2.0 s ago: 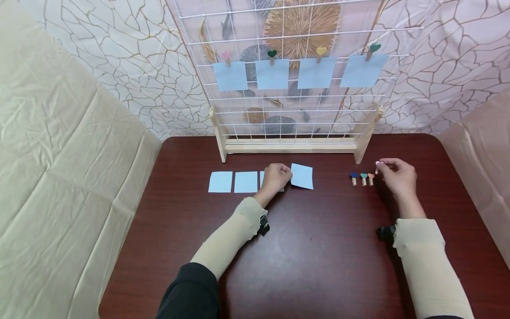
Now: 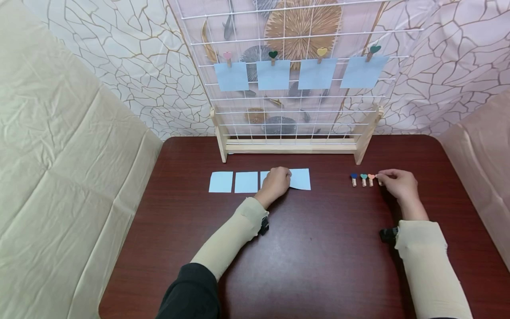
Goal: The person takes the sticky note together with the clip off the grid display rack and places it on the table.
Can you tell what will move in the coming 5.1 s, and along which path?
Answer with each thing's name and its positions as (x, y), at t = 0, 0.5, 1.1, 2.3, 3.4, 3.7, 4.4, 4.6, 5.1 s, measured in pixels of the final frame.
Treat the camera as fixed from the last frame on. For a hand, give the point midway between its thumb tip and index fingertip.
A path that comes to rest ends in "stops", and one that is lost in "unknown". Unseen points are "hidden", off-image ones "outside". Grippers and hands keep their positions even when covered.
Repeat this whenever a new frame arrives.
left hand: (289, 176) (290, 177) (291, 175) (274, 174) (250, 165) (244, 164) (234, 157) (232, 155) (231, 143)
right hand: (382, 173) (383, 173) (385, 171) (363, 170) (302, 171) (287, 170) (265, 157) (262, 152) (259, 136)

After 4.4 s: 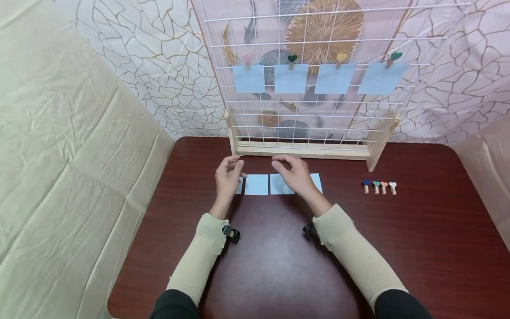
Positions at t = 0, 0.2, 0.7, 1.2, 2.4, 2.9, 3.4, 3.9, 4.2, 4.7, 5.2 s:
left hand: (247, 159) (245, 156) (245, 144) (246, 138) (245, 113) (243, 99) (242, 91) (243, 86) stops
right hand: (278, 160) (276, 155) (273, 139) (268, 124) (261, 77) (258, 61) (253, 57) stops

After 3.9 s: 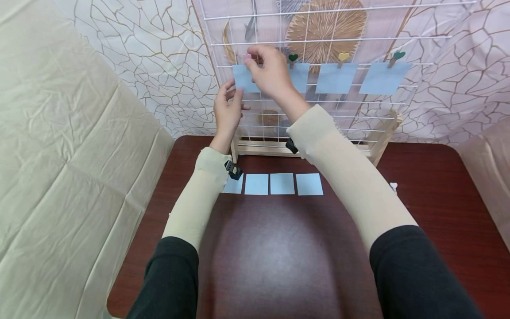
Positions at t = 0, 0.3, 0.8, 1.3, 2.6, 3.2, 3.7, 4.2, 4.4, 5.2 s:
light blue sticky note: (248, 79) (248, 79) (248, 78) (247, 78) (246, 92) (242, 110) (237, 121) (232, 133) (229, 138) (228, 148)
pink heart wooden clip: (248, 60) (248, 60) (248, 60) (248, 59) (262, 74) (281, 88) (291, 101) (307, 115) (317, 122) (342, 137)
left hand: (244, 85) (243, 84) (243, 84) (244, 84) (240, 100) (236, 117) (232, 127) (227, 140) (224, 144) (223, 154)
right hand: (251, 55) (250, 55) (250, 57) (252, 56) (267, 71) (287, 84) (296, 97) (314, 111) (322, 117) (349, 132)

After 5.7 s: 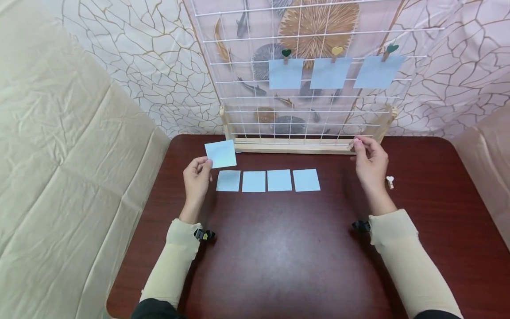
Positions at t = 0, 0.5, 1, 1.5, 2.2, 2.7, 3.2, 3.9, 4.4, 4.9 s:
light blue sticky note: (221, 154) (223, 168) (228, 176) (230, 183) (225, 195) (224, 205) (224, 213) (226, 211) (220, 211) (220, 211)
pink heart wooden clip: (353, 144) (365, 159) (370, 171) (369, 181) (366, 191) stops
left hand: (216, 160) (218, 170) (219, 176) (219, 183) (216, 192) (217, 200) (218, 206) stops
right hand: (359, 139) (371, 152) (376, 165) (374, 176) (371, 187) (369, 188) (368, 189) (368, 189) stops

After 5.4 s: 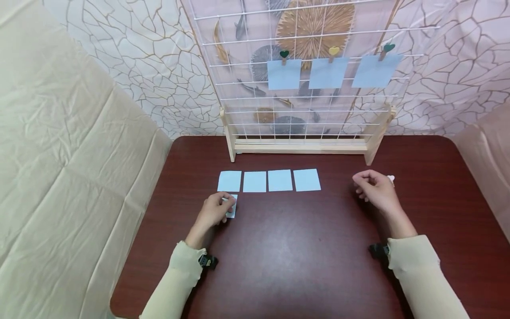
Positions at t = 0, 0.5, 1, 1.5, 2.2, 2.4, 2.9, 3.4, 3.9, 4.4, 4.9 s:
left hand: (240, 200) (256, 193) (262, 183) (262, 172) (267, 154) (269, 150) (271, 137) (269, 122) (268, 109) (270, 98) (271, 93)
right hand: (358, 178) (338, 163) (325, 159) (322, 145) (321, 124) (319, 119) (310, 106) (304, 91) (298, 79) (298, 63) (294, 56)

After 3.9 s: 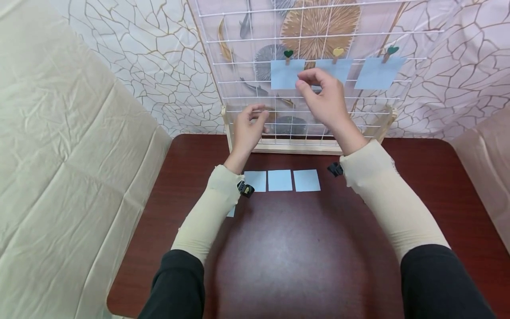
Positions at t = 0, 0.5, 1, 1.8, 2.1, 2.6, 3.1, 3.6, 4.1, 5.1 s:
light blue sticky note: (287, 74) (287, 74) (287, 74) (287, 74) (287, 74) (285, 75) (285, 75) (284, 75) (284, 76) (282, 84)
left hand: (271, 109) (273, 98) (274, 92) (277, 88) (280, 88) (281, 91) (281, 92) (280, 91) (279, 93) (274, 104)
right hand: (302, 79) (302, 63) (298, 56) (292, 51) (292, 50) (292, 51) (290, 52) (291, 52) (292, 52) (299, 56)

